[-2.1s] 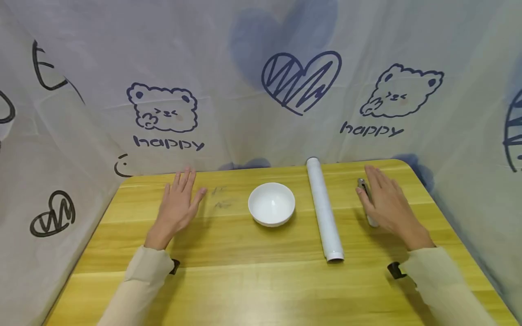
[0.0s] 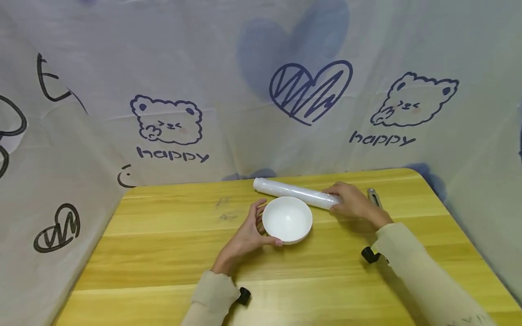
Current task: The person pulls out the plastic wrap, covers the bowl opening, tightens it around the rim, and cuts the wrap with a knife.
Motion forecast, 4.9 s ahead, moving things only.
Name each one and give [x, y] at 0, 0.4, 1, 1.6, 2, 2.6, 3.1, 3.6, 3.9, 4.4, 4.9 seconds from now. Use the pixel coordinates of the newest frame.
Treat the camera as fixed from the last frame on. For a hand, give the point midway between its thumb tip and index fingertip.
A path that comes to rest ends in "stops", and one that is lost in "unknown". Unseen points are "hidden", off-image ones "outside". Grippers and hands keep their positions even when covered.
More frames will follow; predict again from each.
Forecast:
roll of plastic wrap: [300, 194] [289, 192] [284, 191] [292, 189] [292, 193] [291, 197] stops
left hand: [272, 216] [277, 214] [279, 213] [257, 182] [258, 191] [256, 195] [255, 196] [252, 196] [250, 197] [249, 196] [248, 194]
right hand: [320, 199] [310, 191] [305, 188] [315, 183] [317, 188] [319, 192] [319, 193] [319, 193] [320, 198] [321, 193] [319, 190]

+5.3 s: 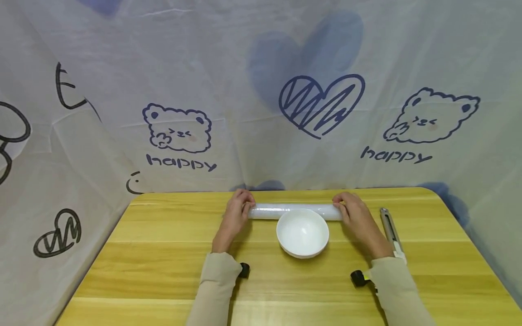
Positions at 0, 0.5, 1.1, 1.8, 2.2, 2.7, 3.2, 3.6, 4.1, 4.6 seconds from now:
left hand: [253, 201] [250, 196] [254, 197] [265, 199] [262, 192] [261, 182] [261, 171] [261, 163] [262, 150] [262, 152]
right hand: [329, 201] [330, 196] [322, 201] [319, 199] [321, 192] [323, 181] [326, 170] [329, 162] [334, 149] [335, 150]

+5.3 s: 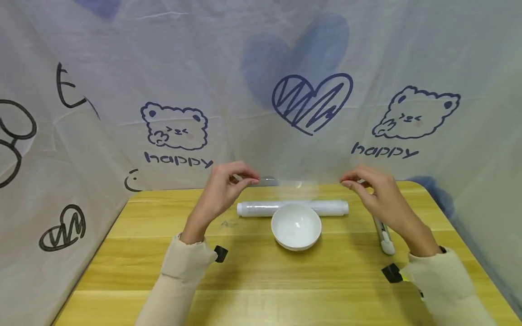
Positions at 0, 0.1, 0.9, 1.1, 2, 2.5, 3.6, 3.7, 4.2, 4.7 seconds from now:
left hand: [257, 181] [256, 187] [257, 239] [258, 246] [260, 258] [263, 241] [268, 232] stops
right hand: [337, 182] [337, 187] [340, 239] [338, 250] [328, 263] [323, 249] [319, 233] [317, 233] [314, 233] [326, 218]

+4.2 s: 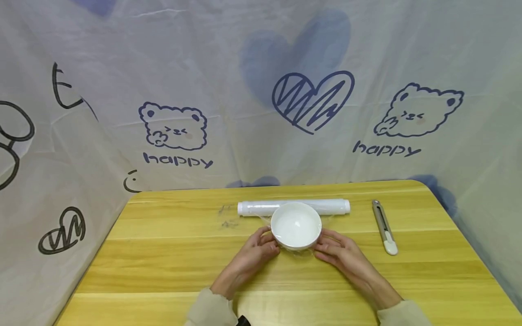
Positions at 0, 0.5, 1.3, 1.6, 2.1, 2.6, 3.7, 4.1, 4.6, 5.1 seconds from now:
white bowl: [296, 225] [296, 225] [296, 225] [296, 227] [292, 227] [286, 227] [282, 221] [281, 221] [280, 221] [275, 221]
roll of plastic wrap: [294, 206] [294, 206] [293, 207] [293, 206] [303, 209] [314, 226] [312, 232] [312, 232] [316, 225] [321, 222]
left hand: [273, 232] [270, 231] [278, 246] [282, 243] [277, 240] [269, 235] [270, 220] [271, 220] [269, 219] [266, 221]
right hand: [316, 233] [328, 218] [300, 192] [299, 194] [308, 199] [316, 224] [311, 220] [305, 222] [309, 213] [309, 209]

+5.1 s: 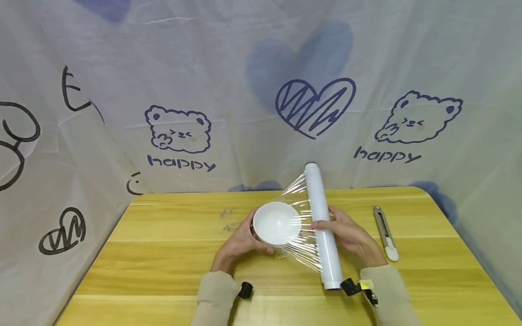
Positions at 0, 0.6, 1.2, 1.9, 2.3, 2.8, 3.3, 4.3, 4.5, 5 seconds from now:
white bowl: [277, 225] [273, 226] [273, 225] [274, 225] [273, 225] [271, 224] [267, 225] stops
roll of plastic wrap: [322, 225] [322, 227] [327, 231] [325, 236] [326, 237] [324, 238] stops
left hand: [267, 225] [263, 225] [263, 226] [264, 225] [263, 225] [262, 226] [259, 226] stops
right hand: [311, 212] [317, 208] [321, 214] [320, 219] [320, 220] [320, 218] [319, 219] [319, 218] [322, 213] [372, 215]

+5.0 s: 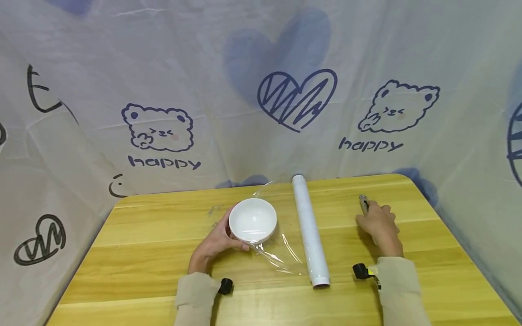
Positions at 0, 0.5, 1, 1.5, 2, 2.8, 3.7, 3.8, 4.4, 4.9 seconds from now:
grey utility knife: [369, 216] [366, 213] [359, 204] [351, 206] [348, 206] [346, 204] [326, 196] [321, 197] [304, 192] [304, 191]
left hand: [245, 222] [245, 222] [245, 222] [245, 222] [245, 222] [245, 222] [245, 203] [253, 195] [280, 175] [279, 182]
right hand: [358, 206] [358, 207] [351, 198] [343, 202] [340, 202] [340, 204] [320, 192] [316, 192] [297, 184] [300, 185]

